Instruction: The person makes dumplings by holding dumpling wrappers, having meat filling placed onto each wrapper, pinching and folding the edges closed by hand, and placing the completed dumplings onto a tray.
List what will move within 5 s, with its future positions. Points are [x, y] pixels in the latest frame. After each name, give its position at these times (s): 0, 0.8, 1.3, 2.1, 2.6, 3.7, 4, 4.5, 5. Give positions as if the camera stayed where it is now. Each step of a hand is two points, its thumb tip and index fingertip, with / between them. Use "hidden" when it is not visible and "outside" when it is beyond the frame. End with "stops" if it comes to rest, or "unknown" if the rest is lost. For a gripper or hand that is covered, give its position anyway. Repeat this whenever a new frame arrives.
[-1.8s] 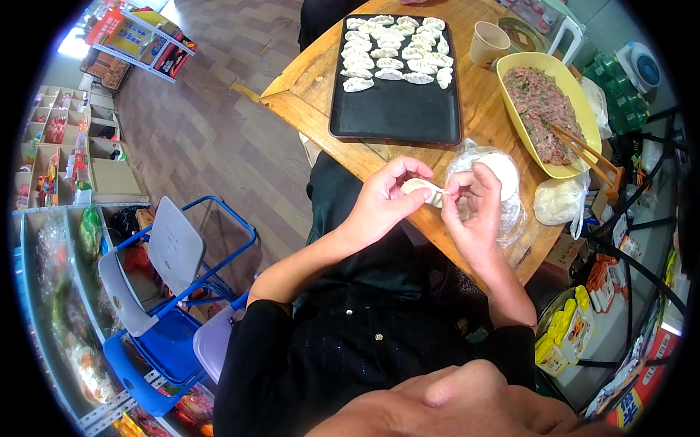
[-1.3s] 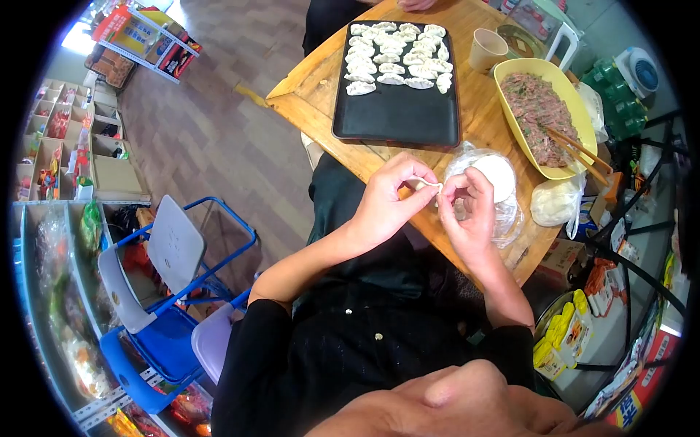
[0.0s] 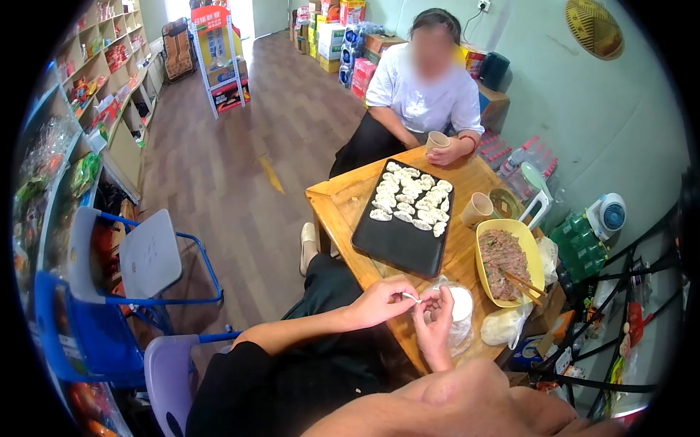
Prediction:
folded dumpling: [413, 299] [411, 302] [410, 305] [407, 305] [409, 286] [383, 226] [378, 223] [410, 225] [406, 224]
left hand: [412, 303]/[415, 299] [408, 298]/[410, 294] [407, 299]/[408, 293] [408, 302]/[408, 298] [404, 281]/[407, 271] [388, 226]/[390, 221] [381, 222]/[383, 219] [413, 224]/[416, 221] [405, 225]/[411, 220]
right hand: [416, 306]/[441, 284] [415, 305]/[437, 284] [417, 306]/[439, 282] [414, 303]/[422, 294] [417, 299]/[434, 277] [421, 304]/[427, 286] [421, 305]/[423, 290] [420, 306]/[421, 297] [421, 308]/[421, 299]

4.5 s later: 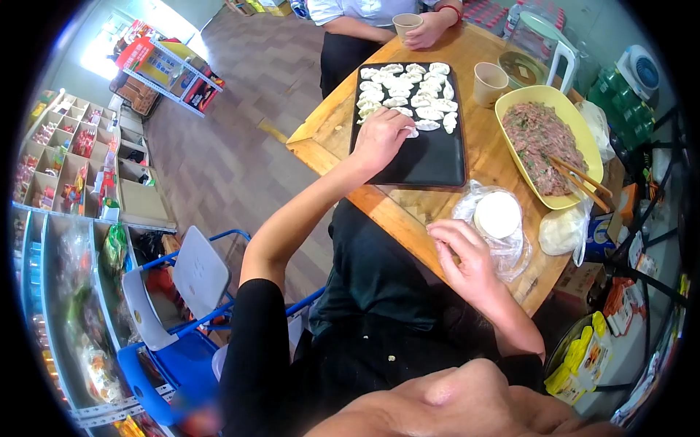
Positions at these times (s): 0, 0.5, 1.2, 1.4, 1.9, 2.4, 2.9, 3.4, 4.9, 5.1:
left hand: [409, 131]/[410, 127] [400, 135]/[405, 126] [486, 238]/[498, 228] [486, 238]/[497, 229] [485, 235]/[495, 227] [479, 237]/[488, 232] [484, 233]/[496, 226] stops
right hand: [441, 244]/[436, 233] [441, 247]/[436, 237] [405, 306]/[406, 302] [405, 305]/[404, 301] [405, 303]/[404, 300] [409, 306]/[415, 301] [409, 301]/[419, 298] unknown

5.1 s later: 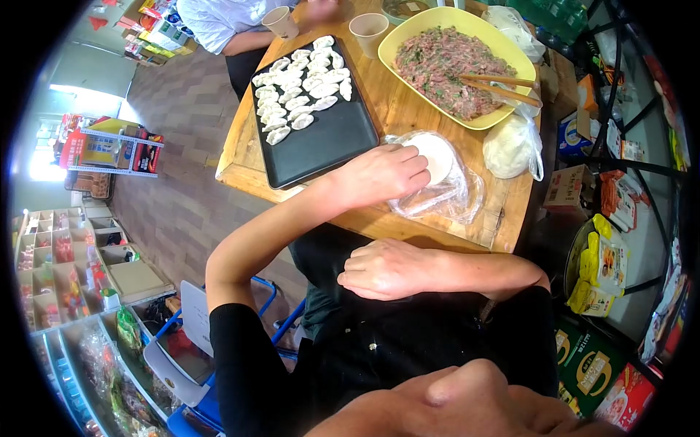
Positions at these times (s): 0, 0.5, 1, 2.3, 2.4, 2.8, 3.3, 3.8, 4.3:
round dumpling wrapper: [431, 160] [427, 160] [423, 167] [357, 223] [348, 218] [343, 220] [345, 232] [372, 233] [345, 261]
round dumpling wrapper: hidden [427, 163] [425, 170] [398, 222] [413, 213] [419, 152] [425, 154] stops
left hand: [408, 184]/[417, 177] [417, 141]/[418, 132] [426, 157]/[424, 155] [326, 219]/[344, 206] [318, 219]/[337, 203] [312, 218]/[338, 205] [314, 232]/[345, 219] [334, 243]/[360, 223] [329, 211]/[371, 223]
right hand: [353, 287]/[365, 281] [352, 278]/[365, 274] [421, 212]/[420, 214] [404, 221]/[396, 196] [421, 211]/[412, 188] [432, 148]/[430, 157] [377, 216]/[379, 205] [381, 242]/[378, 244] [335, 276]/[334, 268]

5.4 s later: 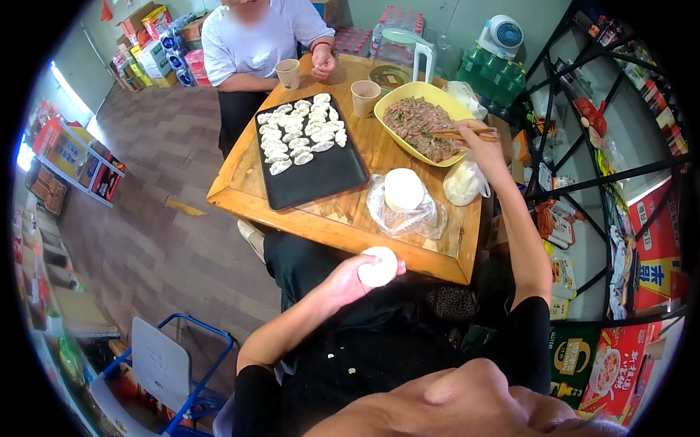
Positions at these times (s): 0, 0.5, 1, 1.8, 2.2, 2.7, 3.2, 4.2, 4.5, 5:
round dumpling wrapper: [377, 267] [390, 277] [387, 273] [384, 276] [380, 277] [377, 281] [377, 284] [362, 238] [359, 240] [349, 247]
pair of wooden chopsticks: [464, 133] [469, 122] [471, 133] [465, 121] [461, 133] [454, 137] [470, 134] [435, 223] [437, 217] [429, 221]
left hand: [375, 259]/[394, 256] [390, 269]/[406, 269] [386, 266]/[402, 263] [378, 271]/[396, 264] [375, 273]/[393, 265] [371, 281]/[391, 273] [369, 280]/[390, 274] [324, 209]/[376, 218] [324, 213]/[374, 220] [314, 221]/[364, 226]
right hand: [461, 127]/[457, 126] [458, 115]/[456, 110] [464, 132]/[461, 124] [469, 116]/[464, 113] [465, 128]/[460, 127] [456, 130]/[451, 128] [479, 129]/[472, 123] [467, 210]/[457, 197] [471, 202]/[462, 189] [462, 215]/[456, 204]

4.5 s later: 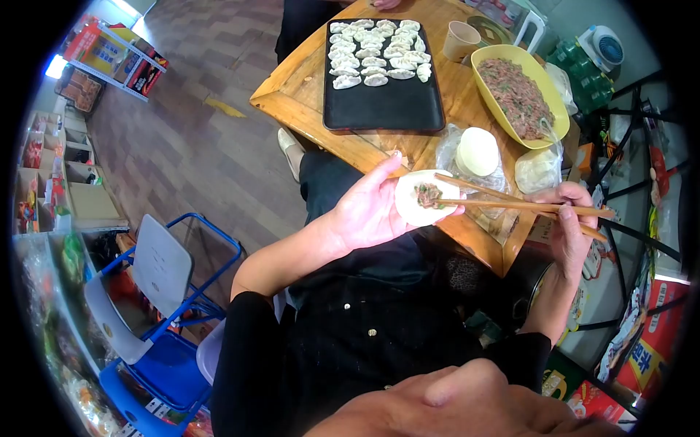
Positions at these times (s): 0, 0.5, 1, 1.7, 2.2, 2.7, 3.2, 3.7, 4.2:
round dumpling wrapper: [427, 197] [413, 200] [403, 201] hidden hidden [416, 193] [407, 200] [403, 198] [409, 205]
pair of wooden chopsticks: [520, 205] [516, 208] [574, 138] [565, 115] [560, 114] [527, 191] [512, 227] [522, 219] [506, 221]
left hand: [396, 151]/[450, 179] [381, 157]/[437, 182] [380, 163]/[429, 183] unknown
right hand: [560, 207]/[555, 188] [551, 219]/[548, 203] [600, 151]/[595, 135] [579, 117]/[574, 108] [578, 118]/[573, 109] [573, 198]/[566, 183] [549, 256]/[556, 224] [564, 241]/[594, 187] [550, 259]/[557, 217]

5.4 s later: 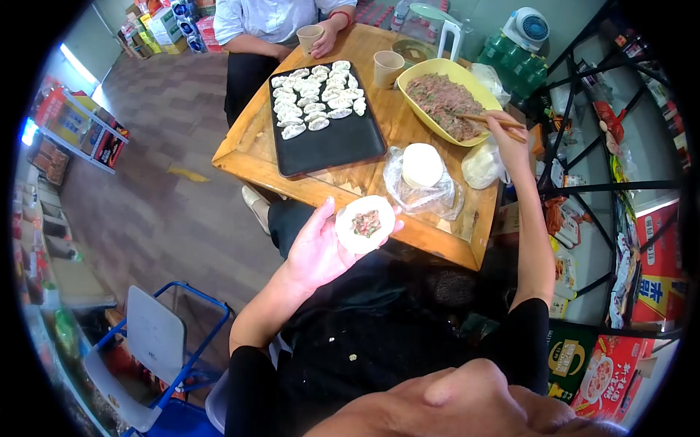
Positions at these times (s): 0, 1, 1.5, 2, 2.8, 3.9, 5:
round dumpling wrapper: [365, 224] [389, 214] [378, 217] [394, 211] [396, 181] [400, 173] [401, 168]
left hand: [330, 195]/[380, 199] [393, 205]/[388, 188] [375, 84]/[374, 72] [384, 73]/[388, 56] [400, 66]/[393, 58] [386, 192]/[380, 166] [425, 225]/[414, 182]
right hand: [492, 119]/[489, 116] [401, 176]/[362, 198] [382, 184]/[349, 206] [402, 187]/[365, 204] [413, 152]/[379, 156] [425, 141]/[381, 152] [427, 142]/[390, 146]

